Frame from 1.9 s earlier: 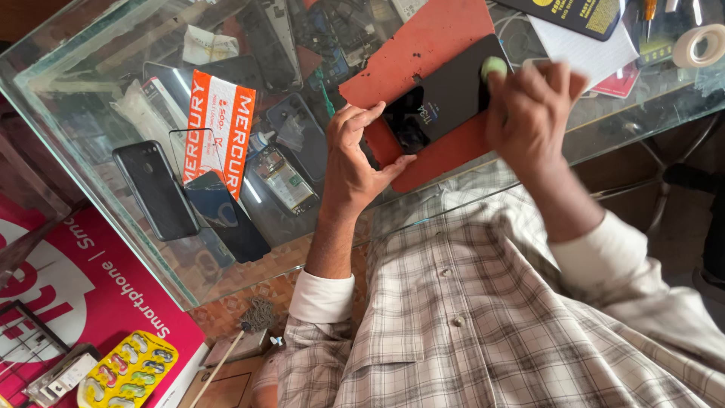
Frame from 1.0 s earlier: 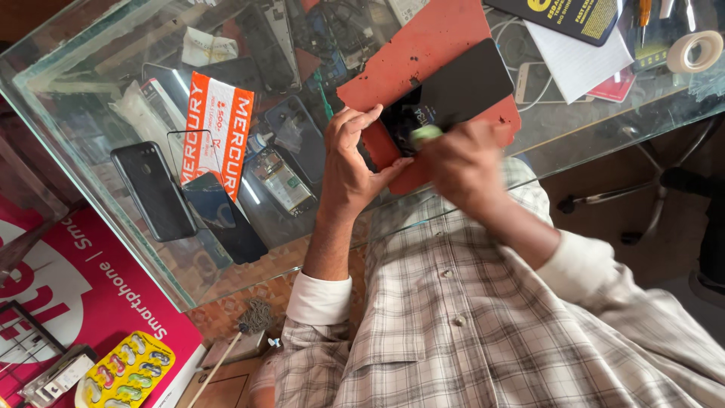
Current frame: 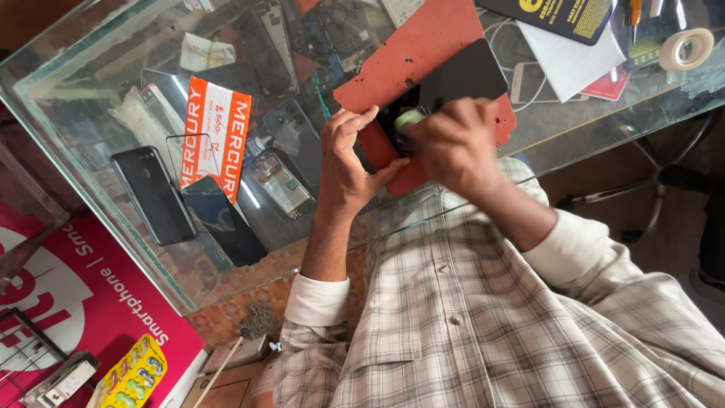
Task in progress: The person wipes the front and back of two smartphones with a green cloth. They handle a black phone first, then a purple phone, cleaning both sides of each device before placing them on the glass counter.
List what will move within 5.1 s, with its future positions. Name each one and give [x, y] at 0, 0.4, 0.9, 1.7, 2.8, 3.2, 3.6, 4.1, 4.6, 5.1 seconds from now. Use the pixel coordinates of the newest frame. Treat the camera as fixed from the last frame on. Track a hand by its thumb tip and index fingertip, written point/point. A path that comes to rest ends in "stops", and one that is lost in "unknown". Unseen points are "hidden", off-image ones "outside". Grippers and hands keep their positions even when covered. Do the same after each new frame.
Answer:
green cloth: [409, 120] [420, 126] [403, 125] [501, 61] [454, 114] [633, 48] [674, 20] stops
black smartphone: [444, 94] [444, 96] [430, 96] [424, 106] [433, 116] [433, 126] [430, 126] [410, 131] stops
black and yellow 6D+ screen protector backing sheet: [551, 11] [551, 11] [551, 11] [551, 11] [551, 11] [551, 11] [534, 29] outside [483, 101] [382, 136]
left hand: [403, 161]/[368, 115] [407, 159]/[368, 114] [403, 157]/[347, 113] [399, 158]/[347, 119] [409, 166]/[358, 124] [404, 164]/[357, 133] [402, 163]/[360, 128] [380, 158]/[343, 120] [474, 253]/[465, 216] [383, 176]/[349, 142]
right hand: [427, 147]/[420, 143] [439, 139]/[431, 133] [427, 141]/[417, 133] [500, 61]/[497, 58] [463, 118]/[467, 120] [645, 35]/[642, 33] [572, 35]/outside outside [502, 79]/[507, 45] [403, 118]/[408, 94]

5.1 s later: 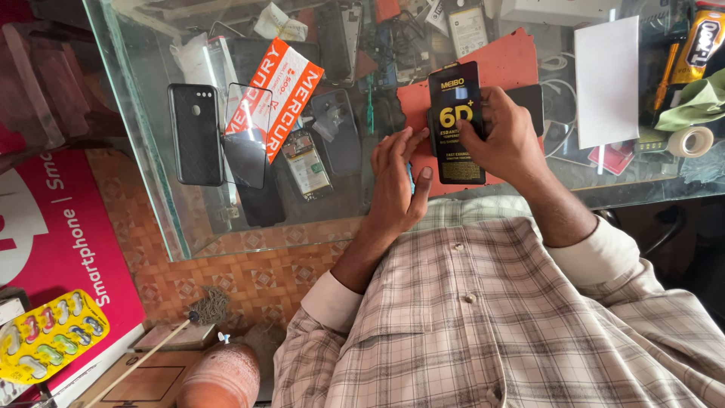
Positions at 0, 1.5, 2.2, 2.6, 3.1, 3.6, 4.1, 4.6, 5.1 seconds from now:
black and yellow 6D+ screen protector backing sheet: [458, 124] [429, 152] [511, 51] [419, 30] [420, 49] stops
clear glass screen protector: hidden hidden [576, 49] [536, 51] [474, 120] [479, 126] stops
left hand: [432, 168]/[409, 127] [373, 142]/[377, 145] [436, 71]/[444, 83] [366, 50]/[371, 63] [452, 180]/[404, 108] [441, 165]/[406, 104] stops
right hand: [462, 122]/[473, 102] [462, 198]/[468, 126] [575, 93]/[586, 1] [548, 117]/[574, 43] [521, 143]/[523, 72] [521, 146]/[521, 79] stops

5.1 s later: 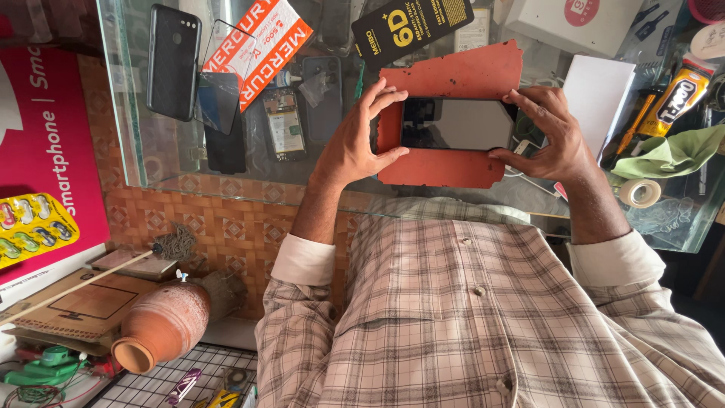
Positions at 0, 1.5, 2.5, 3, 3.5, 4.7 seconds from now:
left hand: [408, 152]/[385, 81] [410, 153]/[381, 78] [414, 150]/[375, 70] [415, 149]/[382, 71] [415, 149]/[387, 72] [410, 103]/[382, 51]

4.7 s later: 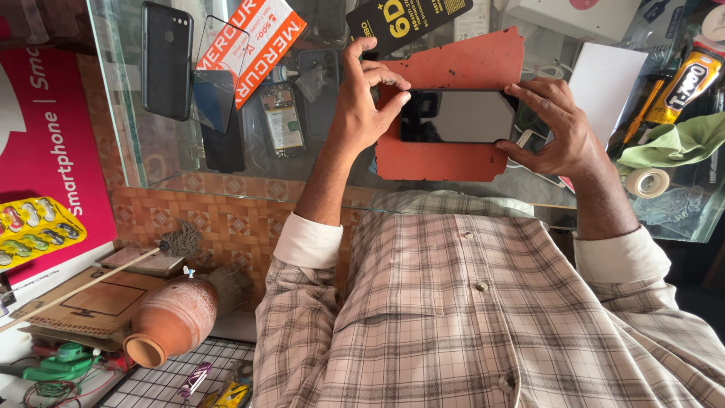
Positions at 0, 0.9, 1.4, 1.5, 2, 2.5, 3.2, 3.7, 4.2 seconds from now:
black smartphone: [458, 117] [460, 115] [461, 116] [462, 116] [462, 115] [457, 127] [456, 133] [461, 133] [462, 135]
left hand: [406, 94]/[375, 41] [429, 147]/[415, 74] [431, 147]/[417, 76] [431, 147]/[419, 75] [432, 149]/[429, 79] [435, 164]/[415, 102] [422, 119]/[418, 117] [440, 115]/[437, 113] [451, 111]/[448, 112]
right hand: [500, 146]/[510, 87] [500, 148]/[514, 86] [566, 112]/[577, 59] [588, 90]/[588, 51] [571, 115]/[564, 109] [519, 154]/[513, 148] [502, 163]/[492, 147] [513, 153]/[506, 146] [522, 151]/[516, 140]

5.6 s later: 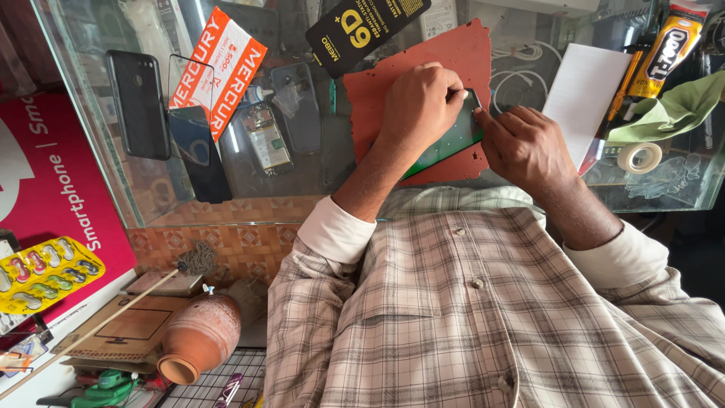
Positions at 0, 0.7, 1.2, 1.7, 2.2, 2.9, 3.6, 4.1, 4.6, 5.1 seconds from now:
left hand: [464, 91]/[455, 94] [448, 54]/[440, 55] [398, 160]/[371, 131] [412, 186]/[371, 129] [411, 178]/[358, 129] [412, 178]/[358, 114] [405, 162]/[360, 114] stops
right hand: [487, 131]/[478, 114] [488, 128]/[480, 111] [488, 119]/[478, 97] [484, 118]/[496, 52] [453, 166]/[426, 106] [448, 168]/[431, 98] [663, 123]/[677, 118] outside outside [570, 157]/[559, 98]

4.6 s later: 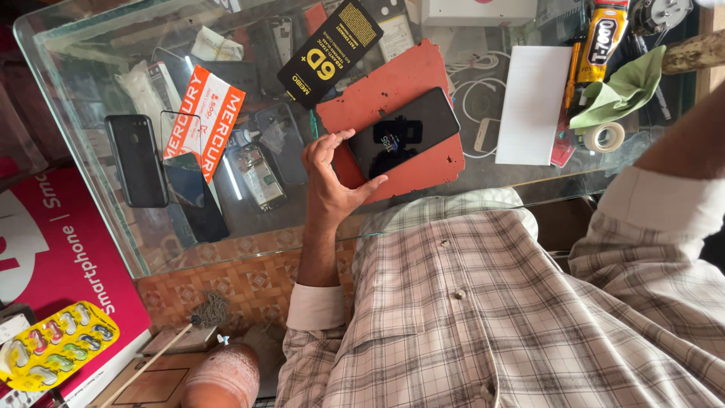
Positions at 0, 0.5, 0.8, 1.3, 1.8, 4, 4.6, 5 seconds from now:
green cloth: [621, 92] [621, 92] [621, 92] [621, 92] [621, 92] [621, 92] [639, 95] [422, 117]
clear spray bottle: hidden [491, 197] [466, 166] [465, 165] [450, 170] hidden outside hidden
right hand: [676, 34]/outside [523, 142]/[504, 90] [434, 168]/[423, 100] [435, 160]/[417, 107] [418, 165]/[397, 119] unknown

